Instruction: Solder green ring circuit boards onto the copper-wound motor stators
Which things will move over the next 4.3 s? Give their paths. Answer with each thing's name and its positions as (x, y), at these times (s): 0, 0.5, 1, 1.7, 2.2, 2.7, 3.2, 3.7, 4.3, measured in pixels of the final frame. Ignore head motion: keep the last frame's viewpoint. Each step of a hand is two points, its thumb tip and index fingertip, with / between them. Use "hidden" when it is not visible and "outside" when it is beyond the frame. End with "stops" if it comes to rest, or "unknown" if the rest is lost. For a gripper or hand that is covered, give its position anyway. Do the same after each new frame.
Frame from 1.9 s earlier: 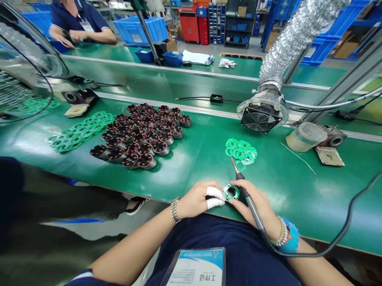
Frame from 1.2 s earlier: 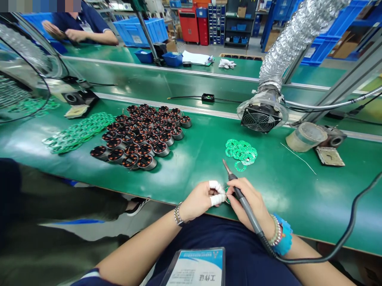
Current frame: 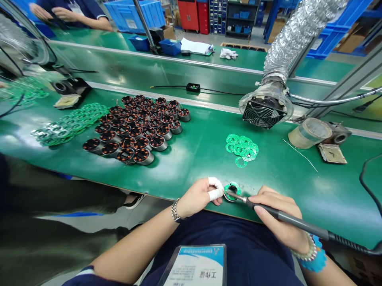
soldering iron: (281, 215) (254, 199) (253, 201) (254, 202) (257, 203) (260, 201) (284, 222) (286, 223) (348, 167)
left hand: (227, 193)/(223, 195) (225, 193)/(222, 193) (221, 203)/(223, 201) (230, 202)/(231, 188) (237, 197)/(232, 196) (231, 194)/(227, 196) stops
right hand: (257, 207)/(249, 202) (237, 197)/(234, 184) (238, 197)/(239, 185) (239, 198)/(240, 185) (244, 195)/(238, 189) (245, 194)/(240, 189) (263, 212)/(254, 208) (262, 211)/(252, 206) (327, 158)/(328, 148)

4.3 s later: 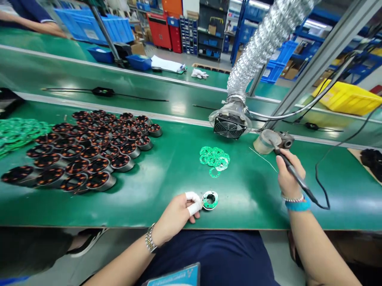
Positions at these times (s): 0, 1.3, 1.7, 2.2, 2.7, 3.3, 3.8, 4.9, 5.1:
soldering iron: (289, 166) (224, 205) (224, 205) (223, 204) (222, 205) (220, 209) stops
left hand: (204, 203)/(200, 210) (197, 207)/(198, 202) (197, 201)/(197, 209) (196, 202)/(196, 204) (206, 200)/(198, 208) (196, 197)/(195, 204) (194, 203)/(195, 201) (202, 195)/(196, 196) (201, 193)/(200, 190)
right hand: (276, 161)/(275, 153) (209, 204)/(209, 192) (208, 204)/(208, 192) (208, 205)/(207, 193) (209, 204)/(207, 194) (205, 209)/(205, 194) (204, 208)/(203, 198) stops

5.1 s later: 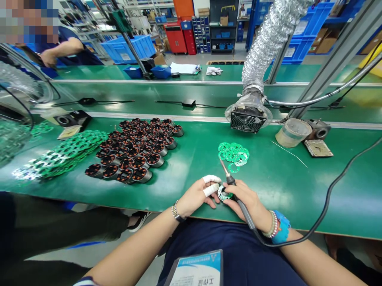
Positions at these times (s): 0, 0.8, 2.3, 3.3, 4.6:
soldering iron: (239, 203) (243, 201) (244, 202) (267, 194) (293, 173)
motor stator with green ring board on top: (224, 193) (210, 198) (217, 193) (228, 192) (185, 113)
left hand: (222, 187)/(221, 184) (219, 197)/(220, 194) (221, 190)/(218, 198) (229, 204)/(226, 180) (211, 137)/(208, 127)
right hand: (228, 199)/(223, 192) (231, 200)/(228, 191) (230, 200)/(228, 193) (248, 188)/(250, 178) (278, 165)/(280, 157)

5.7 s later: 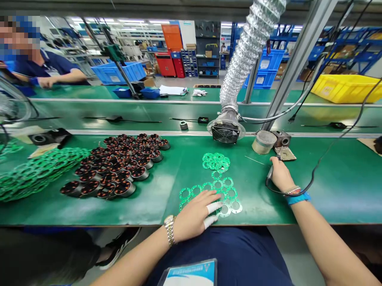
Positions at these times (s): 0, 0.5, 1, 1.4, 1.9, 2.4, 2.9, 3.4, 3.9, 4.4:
soldering iron: (271, 171) (272, 172) (241, 216) (257, 220) (258, 224) (257, 225) (244, 211) (271, 191) (287, 178) (267, 167)
piece of solder wire: (258, 161) (261, 162) (228, 176) (193, 190) (200, 190) (204, 189) (206, 190) (254, 157) stops
left hand: (216, 218)/(224, 206) (209, 225)/(215, 215) (221, 219)/(225, 213) (209, 199)/(211, 197) (209, 198)/(212, 197) (211, 197)/(214, 197) (218, 202)/(220, 202) (182, 208)/(183, 190) (192, 227)/(195, 184) (194, 223)/(197, 185)
right hand: (275, 169)/(270, 161) (277, 172)/(273, 164) (235, 215)/(229, 215) (244, 213)/(239, 205) (244, 217)/(237, 209) (244, 216)/(236, 211) (234, 205)/(228, 202) (255, 185)/(257, 178) (270, 172)/(277, 164) (261, 161)/(260, 156)

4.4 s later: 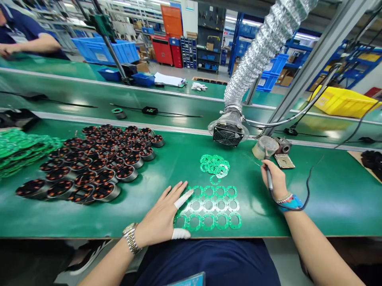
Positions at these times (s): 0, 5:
left hand: (188, 235)/(193, 191) (206, 230)/(206, 205)

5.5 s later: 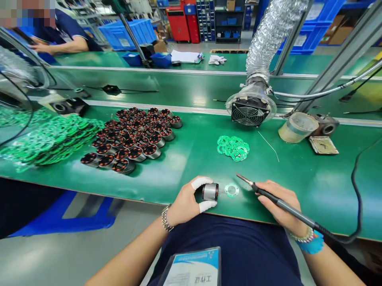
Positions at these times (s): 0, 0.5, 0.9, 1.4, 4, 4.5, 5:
soldering iron: (279, 203) (243, 199) (272, 199) (266, 200) hidden hidden (265, 186)
copper-wound motor stator: (210, 191) (207, 187) (211, 185) (212, 181) (219, 180) (224, 190) (225, 192)
green ring circuit board: (232, 190) (231, 189) (229, 186) (229, 186) hidden hidden (247, 188)
left hand: (215, 202)/(213, 184) (212, 198)/(210, 180) (214, 195)/(215, 178) (215, 190)/(217, 175) (223, 200)/(225, 171) (226, 212)/(232, 177) (230, 210)/(228, 183)
right hand: (261, 197)/(255, 188) (236, 194)/(228, 189) (252, 195)/(246, 187) (248, 194)/(242, 190) unknown

